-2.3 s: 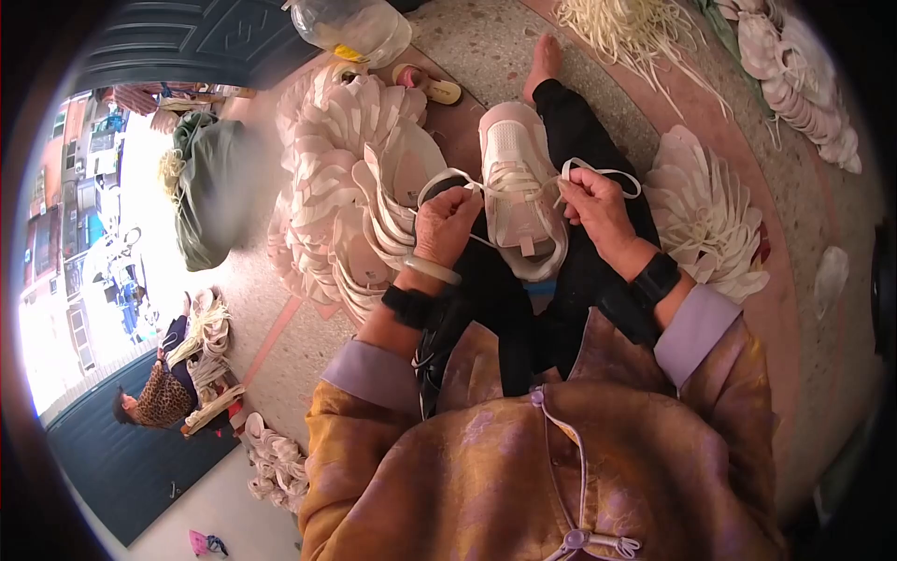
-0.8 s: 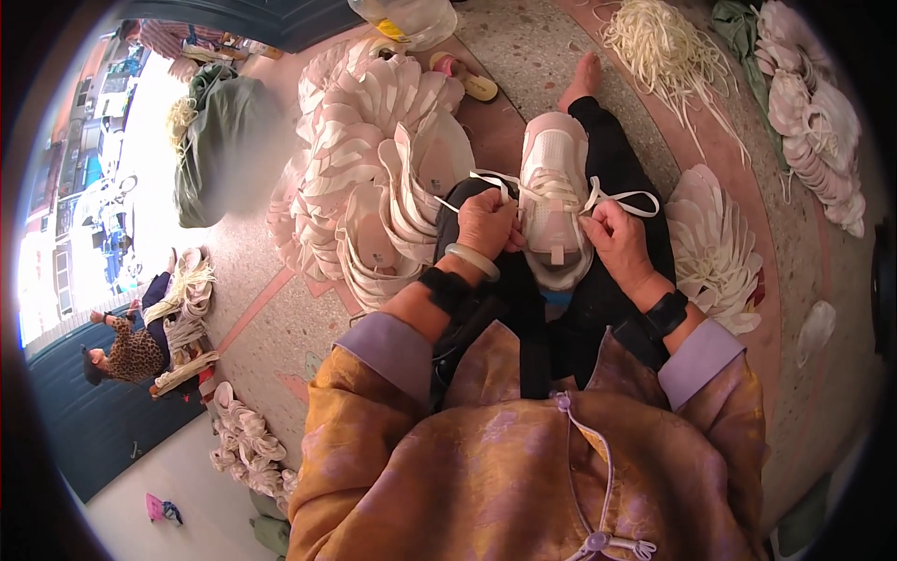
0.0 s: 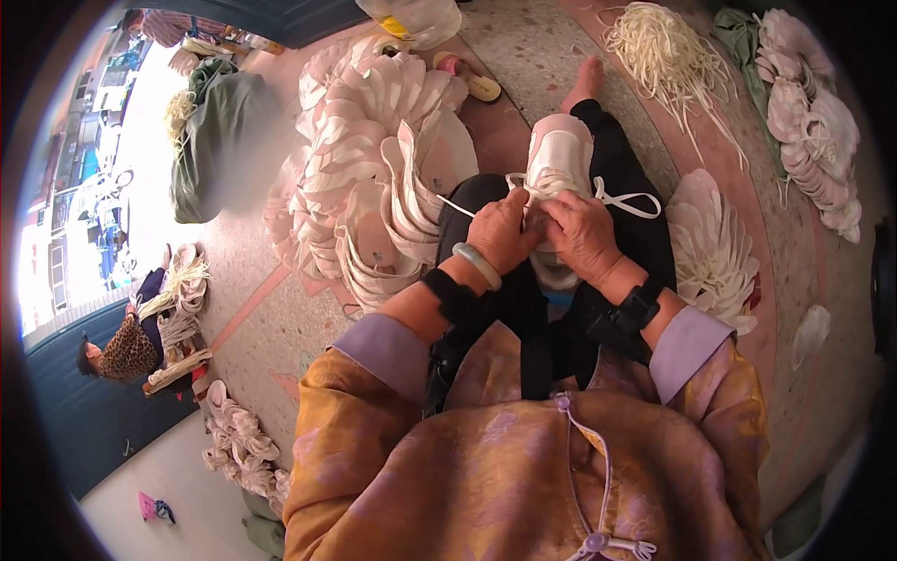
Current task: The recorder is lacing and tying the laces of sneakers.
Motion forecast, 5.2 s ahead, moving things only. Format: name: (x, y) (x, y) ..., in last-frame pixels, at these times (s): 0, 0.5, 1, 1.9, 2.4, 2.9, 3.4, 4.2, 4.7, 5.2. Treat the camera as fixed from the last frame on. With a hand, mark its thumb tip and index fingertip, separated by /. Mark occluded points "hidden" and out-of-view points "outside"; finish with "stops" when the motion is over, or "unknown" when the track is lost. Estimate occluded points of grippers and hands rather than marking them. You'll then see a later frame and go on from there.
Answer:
left hand: (540, 230)/(526, 200) (534, 221)/(528, 215) (528, 220)/(526, 204) (525, 219)/(528, 206) (521, 218)/(524, 206) (517, 221)/(525, 210) (524, 199)/(524, 200) (529, 211)/(527, 205) (536, 230)/(524, 199) (526, 222)/(513, 190)
right hand: (551, 222)/(546, 212) (546, 219)/(542, 205) (541, 215)/(544, 207) (535, 210)/(537, 206) (689, 271)/(692, 273) (672, 263)/(675, 254) (585, 251)/(593, 227) (576, 246)/(585, 225) (594, 238)/(601, 238) (614, 262)/(622, 250)

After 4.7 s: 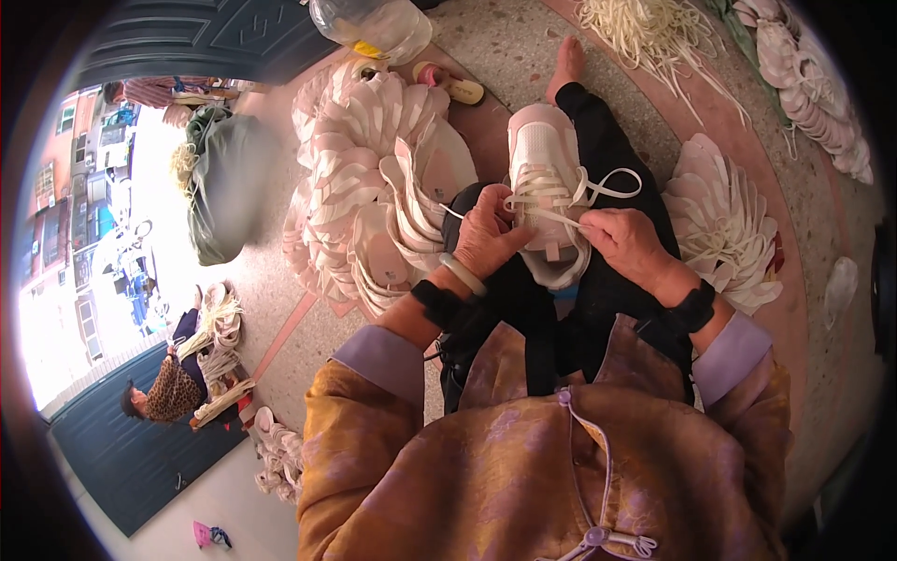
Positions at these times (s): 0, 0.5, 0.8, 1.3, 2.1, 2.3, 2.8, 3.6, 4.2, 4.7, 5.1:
white shoelace: (545, 195) (545, 196) (550, 178) (559, 179) (557, 178) (565, 186) (544, 203) (544, 195) (542, 193) (542, 201) (539, 206)
left hand: (529, 231)/(513, 201) (518, 224)/(500, 195) (552, 217)/(552, 208) (555, 206)/(556, 205) (555, 210)/(557, 202) (554, 209)/(559, 204) (449, 261)/(452, 257) (501, 232)/(500, 219) (513, 237)/(509, 235) (440, 298)/(435, 301) (410, 258)/(414, 265)
right hand: (587, 231)/(594, 230) (611, 252)/(617, 238) (566, 244)/(571, 196) (574, 230)/(580, 205) (573, 223)/(572, 204) (578, 228)/(580, 211) (584, 229)/(580, 217) (583, 183)/(582, 180) (565, 211)/(571, 192) (568, 215)/(564, 196) (565, 222)/(564, 206)

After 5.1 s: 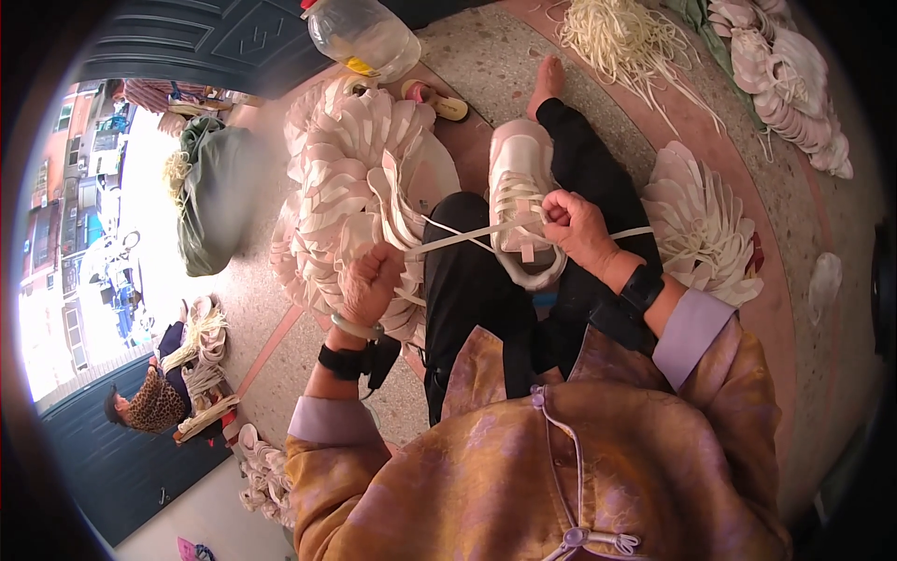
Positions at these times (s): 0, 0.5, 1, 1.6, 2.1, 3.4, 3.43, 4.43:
left hand: (399, 257)/(403, 265) (404, 244)/(407, 253) (437, 225)/(436, 234) (511, 203)/(505, 199) (491, 217)/(483, 214) (393, 282)/(392, 276) (387, 287)/(386, 282) (489, 233)/(490, 247)
right hand: (546, 225)/(545, 209) (549, 207)/(549, 192) (554, 218)/(557, 205) (547, 223)/(551, 210) (550, 226)/(550, 211) (632, 231)/(637, 232) (642, 230)/(645, 230) (581, 230)/(583, 243)

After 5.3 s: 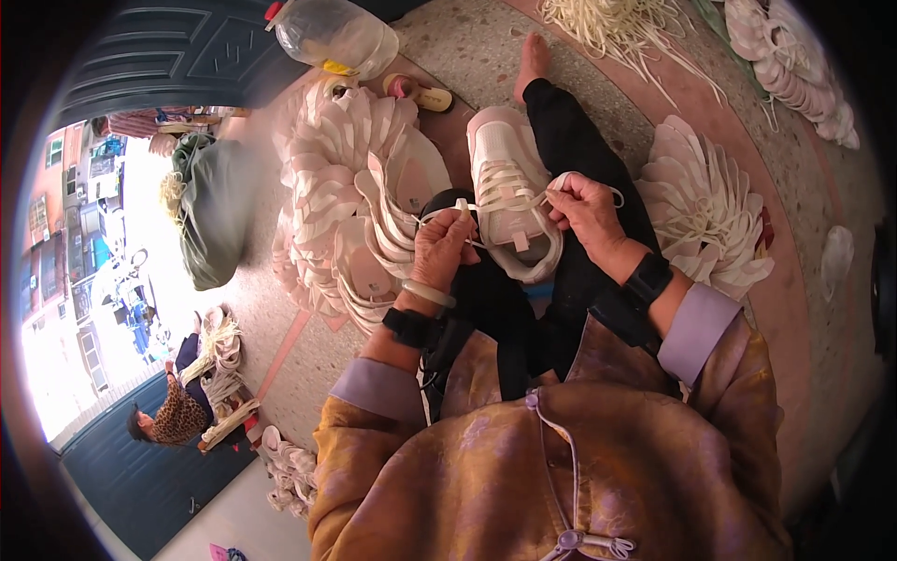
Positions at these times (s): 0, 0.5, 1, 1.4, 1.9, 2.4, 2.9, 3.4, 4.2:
left hand: (466, 213)/(475, 226) (462, 213)/(466, 220) (471, 216)/(474, 217) (475, 219)/(477, 222) (484, 213)/(481, 219) (495, 224)/(481, 215) (489, 225)/(486, 215) (485, 219)/(483, 207) (470, 201)/(465, 191)
right hand: (547, 192)/(546, 197) (535, 200)/(542, 199) (543, 202)/(556, 207) (548, 203)/(557, 208) (549, 204)/(562, 213) (503, 213)/(497, 210) (500, 219)/(499, 214) (514, 214)/(520, 214) (608, 226)/(622, 219)

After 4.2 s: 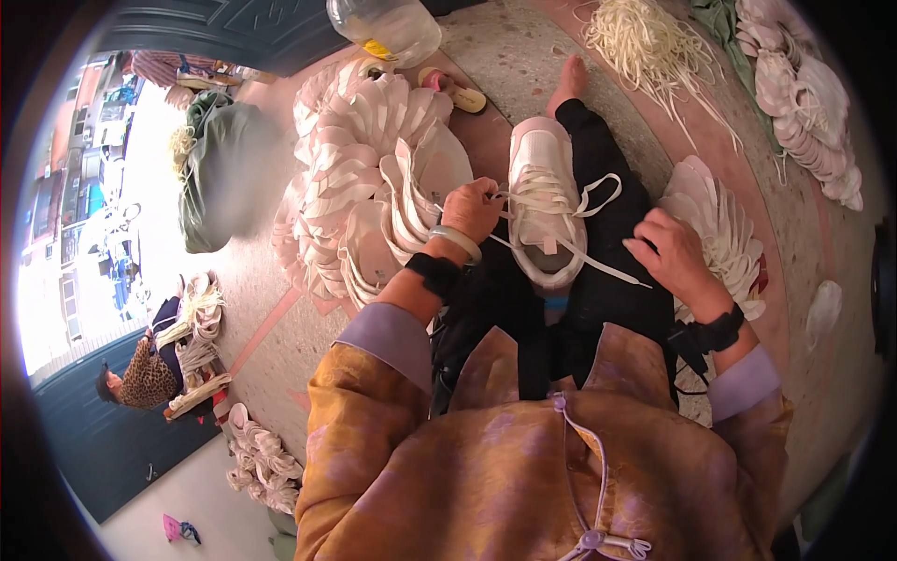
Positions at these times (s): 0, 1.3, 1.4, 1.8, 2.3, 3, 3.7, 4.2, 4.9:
left hand: (499, 202)/(495, 192) (557, 222)/(559, 214) (557, 224)/(560, 214) (562, 227)/(565, 220) (459, 245)/(456, 245) (431, 281)/(429, 282) (497, 203)/(486, 178) (494, 191)/(500, 184) (486, 200)/(490, 197)
right hand: (632, 246)/(646, 242) (572, 229)/(582, 221) (572, 228)/(581, 221) (575, 232)/(580, 223) (579, 228)/(588, 196) (577, 202)/(576, 210) (587, 189)/(575, 189) (572, 193)/(563, 197) (562, 208)/(577, 221)

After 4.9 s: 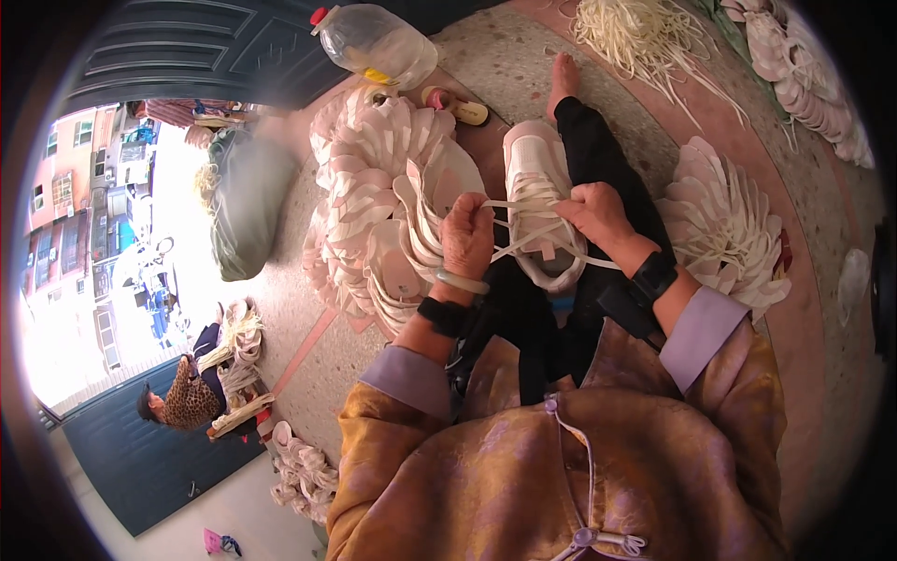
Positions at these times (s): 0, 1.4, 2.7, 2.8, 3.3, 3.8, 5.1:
white shoelace: (538, 210) (551, 200) (553, 198) (554, 198) (556, 198) (556, 200) (542, 203)
left hand: (485, 208)/(489, 205) (508, 195)/(514, 199) (506, 203)/(511, 202) (506, 203)/(511, 201) (505, 202)/(510, 200) (505, 201)/(511, 202) (497, 202)/(503, 210)
right hand: (559, 207)/(576, 217) (626, 209)/(634, 212) (621, 207)/(636, 210) (622, 206)/(637, 210) (623, 204)/(639, 208) (625, 203)/(641, 208) (609, 214)/(626, 215)

